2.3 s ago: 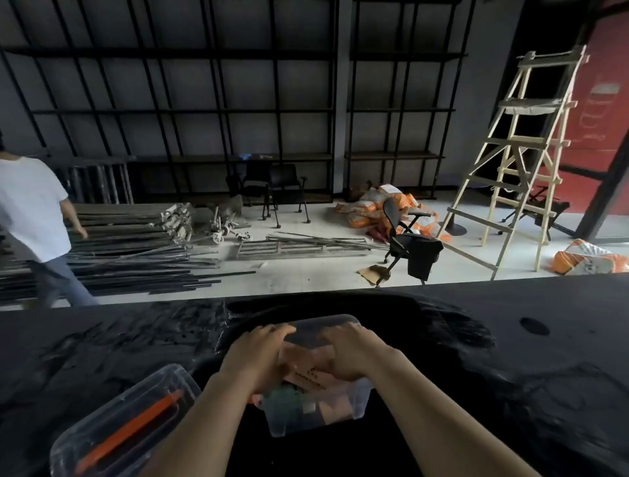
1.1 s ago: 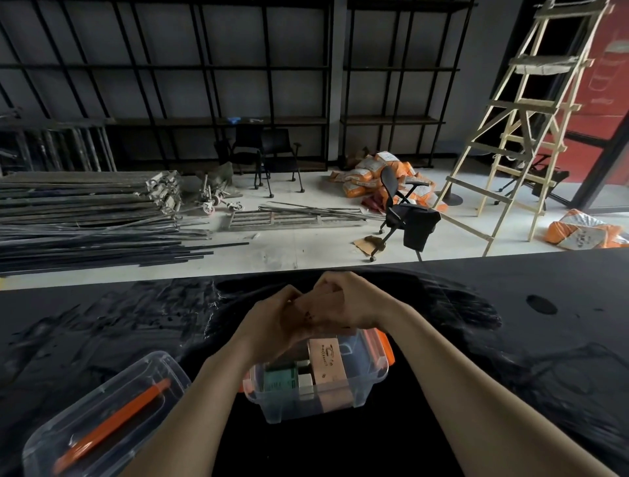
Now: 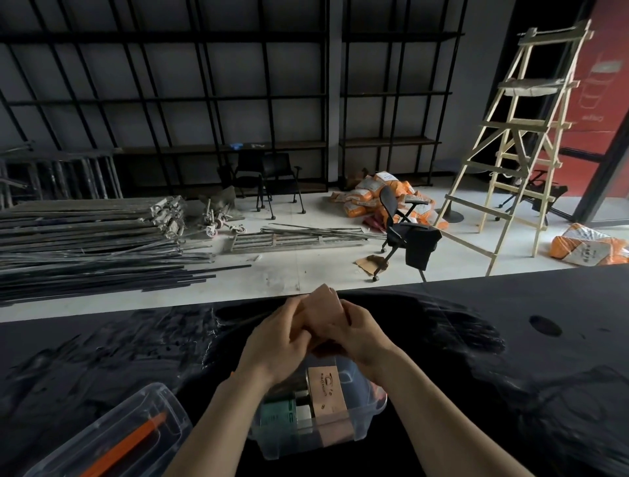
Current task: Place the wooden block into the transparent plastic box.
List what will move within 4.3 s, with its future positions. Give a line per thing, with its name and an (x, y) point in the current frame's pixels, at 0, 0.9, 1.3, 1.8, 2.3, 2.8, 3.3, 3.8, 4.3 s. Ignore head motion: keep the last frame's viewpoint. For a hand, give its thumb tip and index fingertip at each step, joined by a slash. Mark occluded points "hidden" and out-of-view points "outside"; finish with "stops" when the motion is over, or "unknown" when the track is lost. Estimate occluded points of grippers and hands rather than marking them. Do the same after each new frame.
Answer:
transparent plastic box with orange latches: (314, 403) (314, 403) (314, 403) (314, 403) (314, 403) (314, 403) (307, 389) (308, 385) (308, 383)
flat tan printed wooden block: (323, 311) (352, 326) (370, 302) (326, 303) (318, 299) (308, 315) (332, 376) (348, 386) (348, 390)
flat tan printed wooden block: (328, 399) (334, 421) (340, 346) (284, 293) (305, 301) (307, 320) (332, 381) (348, 394) (347, 396)
left hand: (312, 331)/(311, 298) (334, 397)/(339, 387) (348, 349)/(338, 335) (276, 291)/(271, 291) (290, 277)/(294, 289) (308, 306)/(310, 304) (320, 367)/(315, 347) (338, 373)/(328, 367) (332, 387)/(326, 381)
right hand: (312, 329)/(316, 313) (343, 307)/(349, 307) (368, 284)/(365, 290) (329, 290)/(318, 294) (318, 290)/(311, 289) (314, 300)/(316, 270) (323, 335)/(328, 318) (362, 335)/(344, 320) (358, 336)/(344, 322)

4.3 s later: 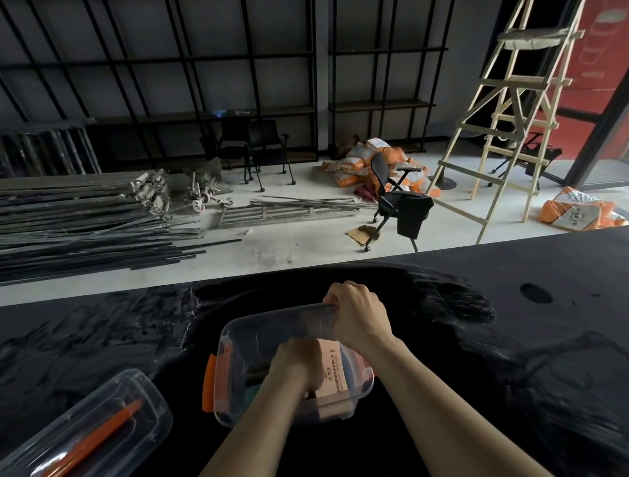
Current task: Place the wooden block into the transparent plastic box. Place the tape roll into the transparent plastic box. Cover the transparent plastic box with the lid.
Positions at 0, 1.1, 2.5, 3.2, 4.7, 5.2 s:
transparent plastic box with orange latches: (290, 364) (298, 368) (293, 369) (301, 362) (290, 378) (296, 377)
clear lid with orange handle: (92, 439) (92, 439) (92, 439) (65, 466) (280, 359) (288, 357)
flat tan printed wooden block: (331, 370) (326, 382) stops
flat tan printed wooden block: (331, 375) (328, 388) stops
shiny dark ring-shaped roll: hidden (283, 352) (256, 354) stops
left hand: (315, 367)/(310, 361) (269, 357)/(271, 341) (226, 333)/(228, 320) outside (221, 344)/(210, 349) (232, 348)/(209, 349)
right hand: (341, 315)/(326, 300) (304, 383)/(305, 377) (268, 371)/(269, 369) (101, 388)/(128, 391) (349, 331)/(356, 347) (349, 331)/(363, 332)

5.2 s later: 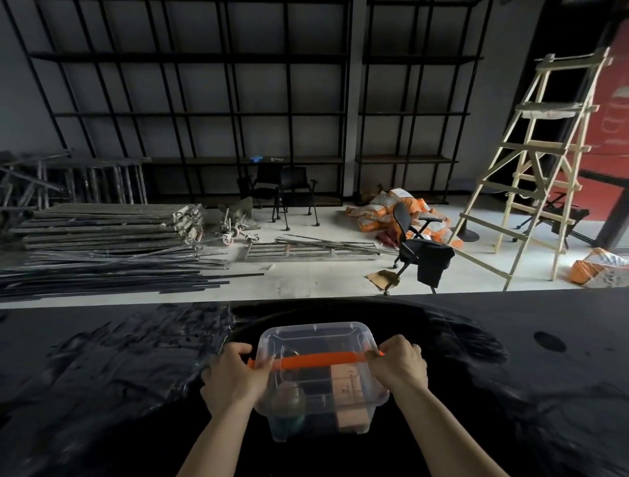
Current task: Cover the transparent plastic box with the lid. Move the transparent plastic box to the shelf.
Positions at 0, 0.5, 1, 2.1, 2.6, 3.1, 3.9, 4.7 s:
transparent plastic box with orange latches: (319, 388) (319, 385) (319, 385) (447, 394) outside hidden hidden hidden
clear lid with orange handle: (317, 363) (318, 363) (318, 362) (456, 369) outside hidden hidden hidden
flat tan printed wooden block: (348, 391) (348, 391) (348, 391) (489, 415) outside hidden hidden hidden
flat tan printed wooden block: (349, 398) (349, 398) (349, 398) (487, 423) outside hidden hidden hidden
whitish tape roll: (289, 396) (289, 396) (289, 396) (412, 390) outside hidden hidden hidden
shiny dark ring-shaped roll: (288, 362) (288, 362) (288, 362) (419, 353) outside hidden hidden hidden
left hand: (271, 351)/(251, 351) (272, 350)/(266, 372) (269, 348)/(263, 366) (428, 358)/(392, 320) outside unknown
right hand: (369, 349)/(381, 352) (370, 347)/(377, 362) (376, 349)/(376, 355) (501, 374)/(545, 369) unknown

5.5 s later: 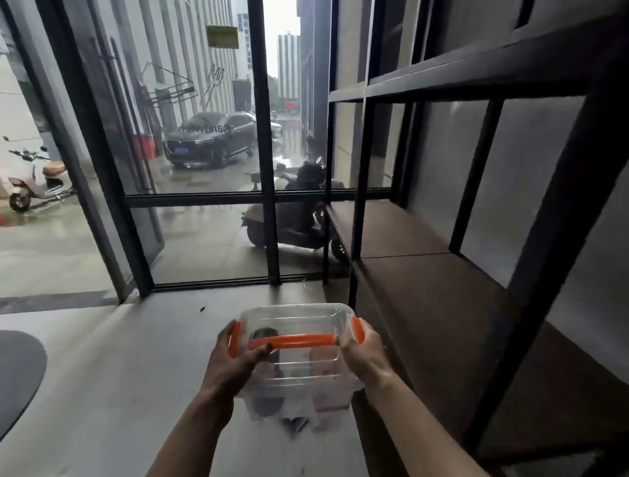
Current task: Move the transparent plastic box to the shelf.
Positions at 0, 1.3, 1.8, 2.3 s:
transparent plastic box with orange latches: (298, 364) (438, 309) (440, 335) (436, 328)
clear lid with orange handle: (296, 342) (446, 304) (447, 332) (443, 325)
flat tan printed wooden block: (327, 372) (445, 320) (445, 349) (440, 342)
flat tan printed wooden block: (328, 379) (442, 321) (443, 350) (438, 342)
whitish tape roll: (265, 374) (422, 298) (424, 323) (422, 317)
shiny dark ring-shaped roll: (264, 340) (439, 290) (441, 317) (438, 311)
left hand: (273, 338)/(236, 313) (429, 296)/(437, 291) (436, 322)/(440, 317) (434, 309)/(434, 305)
right hand: (337, 330)/(356, 315) (468, 315)/(503, 344) (463, 335)/(490, 362) (459, 334)/(492, 351)

